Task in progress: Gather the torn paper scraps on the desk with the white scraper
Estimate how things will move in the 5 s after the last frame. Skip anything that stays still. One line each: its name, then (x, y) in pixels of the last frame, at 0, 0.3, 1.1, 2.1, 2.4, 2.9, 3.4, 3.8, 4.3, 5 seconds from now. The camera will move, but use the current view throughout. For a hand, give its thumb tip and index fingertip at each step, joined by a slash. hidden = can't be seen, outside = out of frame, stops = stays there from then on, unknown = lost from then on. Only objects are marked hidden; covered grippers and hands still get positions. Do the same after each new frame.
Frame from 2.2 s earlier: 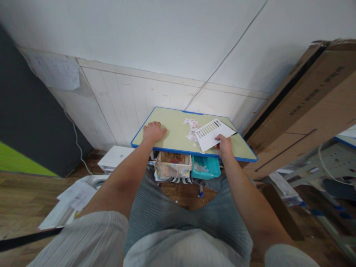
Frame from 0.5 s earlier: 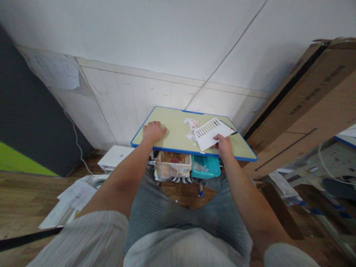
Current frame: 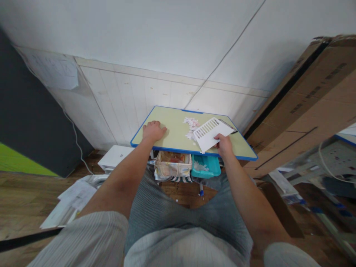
white slotted plastic scraper: (212, 133) (212, 133) (222, 138) (223, 136) (222, 135) (222, 137) (218, 131) (219, 131) (219, 133) (211, 140)
right hand: (215, 137)/(217, 136) (214, 136)/(216, 136) (218, 144)/(222, 143) (217, 141)/(220, 145) (217, 140)/(220, 144) (219, 142)/(222, 143) (214, 138)/(217, 140) (215, 136)/(217, 138) (214, 138)/(215, 142) (205, 144)/(208, 148)

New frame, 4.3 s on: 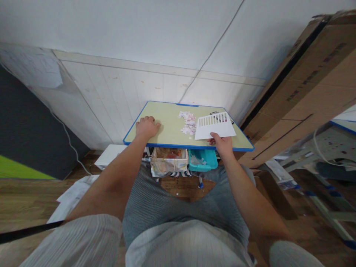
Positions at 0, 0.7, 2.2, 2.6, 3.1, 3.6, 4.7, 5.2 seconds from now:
white slotted plastic scraper: (214, 126) (207, 133) (211, 124) (211, 122) (208, 123) (211, 124) (208, 106) (202, 105)
left hand: (158, 124)/(154, 122) (158, 124)/(154, 121) (168, 114)/(169, 110) (171, 114)/(174, 110) (172, 116)/(172, 113) (170, 114)/(169, 113) (165, 110)/(168, 109) (166, 111)/(169, 109)
right hand: (209, 132)/(211, 135) (201, 138)/(204, 142) (205, 131)/(207, 137) (206, 131)/(209, 134) (204, 131)/(206, 138) (208, 131)/(210, 138) (206, 110)/(204, 113) (201, 110)/(200, 112)

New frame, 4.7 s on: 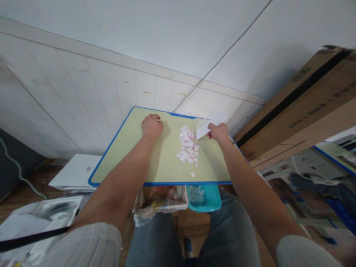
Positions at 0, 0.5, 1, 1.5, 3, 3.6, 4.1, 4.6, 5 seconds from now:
white slotted plastic scraper: (209, 124) (203, 122) (207, 134) (217, 153) (227, 153) (218, 158) (214, 158) (215, 158) (206, 142)
pile of torn paper scraps: (188, 145) (187, 146) (185, 144) (186, 143) (185, 144) (185, 143) (184, 143) stops
left hand: (157, 122)/(160, 120) (158, 123)/(162, 121) (158, 123)/(161, 121) (158, 124)/(162, 122) (164, 125)/(166, 121) (166, 124)/(167, 122) stops
right hand: (206, 128)/(205, 131) (201, 127)/(200, 129) (206, 139)/(206, 140) (212, 162)/(216, 172) (219, 161)/(221, 165) (210, 168)/(213, 175) (204, 168)/(208, 178) (206, 167)/(208, 174) (196, 153)/(199, 161)

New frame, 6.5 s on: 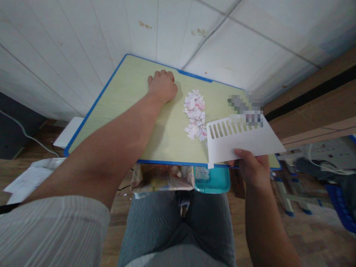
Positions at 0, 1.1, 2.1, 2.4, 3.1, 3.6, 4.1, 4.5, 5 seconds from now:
white slotted plastic scraper: (241, 138) (246, 136) (246, 132) (246, 132) (242, 135) (241, 136) (245, 134) (253, 134) (256, 130)
left hand: (173, 84)/(174, 81) (175, 84)/(174, 81) (175, 82)/(173, 82) (180, 84)/(176, 78) (170, 85)/(172, 83) (172, 84)/(174, 80) (172, 84)/(174, 81) (171, 84)/(172, 82) (180, 86)/(177, 78)
right hand: (231, 149)/(236, 156) (238, 147)/(243, 147) (237, 144)/(240, 146) (236, 144)/(240, 145) (234, 148)/(240, 151) (235, 149)/(239, 148) (238, 147)/(244, 142) (239, 143)/(244, 146) (239, 136)/(240, 139)

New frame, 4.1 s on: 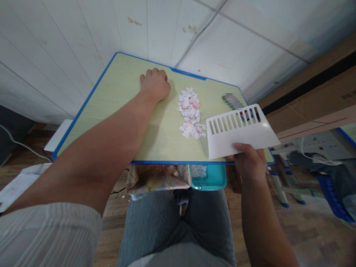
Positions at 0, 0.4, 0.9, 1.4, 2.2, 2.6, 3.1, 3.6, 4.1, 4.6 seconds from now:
white slotted plastic scraper: (239, 131) (246, 130) (249, 127) (240, 132) (238, 134) (236, 132) (230, 136) (227, 134) (221, 134) (223, 134)
left hand: (166, 83)/(167, 80) (164, 83)/(166, 81) (174, 85)/(171, 77) (169, 84)/(168, 80) (171, 83)/(169, 80) (177, 83)/(169, 79) (178, 87)/(169, 80) (166, 82)/(167, 81) stops
right hand: (233, 144)/(238, 139) (233, 140)/(239, 142) (233, 133)/(235, 136) (230, 143)/(235, 147) (232, 145)/(239, 144) (228, 143)/(233, 145) (218, 147)/(223, 154) (215, 147)/(220, 150) (209, 145)/(213, 154) (212, 146)/(215, 153)

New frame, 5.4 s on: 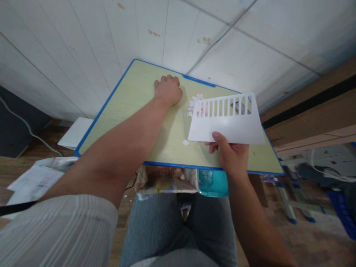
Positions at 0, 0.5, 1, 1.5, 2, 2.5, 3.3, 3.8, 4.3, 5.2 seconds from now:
white slotted plastic scraper: (225, 119) (238, 132) (245, 140) (248, 130) (241, 130) (234, 133) (248, 139) (252, 139) (252, 137) (240, 134)
pile of torn paper scraps: (196, 107) (198, 118) stops
left hand: (188, 93)/(182, 85) (185, 89)/(182, 85) (179, 87)/(178, 85) (179, 89)/(179, 83) (176, 88)/(177, 86) (177, 89)/(179, 84) (178, 90)/(180, 83) stops
right hand: (211, 132)/(213, 140) (225, 145)/(231, 152) (236, 150)/(243, 151) (233, 138)/(234, 143) (227, 141)/(230, 147) (221, 145)/(224, 155) (235, 149)/(241, 153) (243, 150)/(248, 152) (241, 147)/(246, 149) (227, 145)/(231, 152)

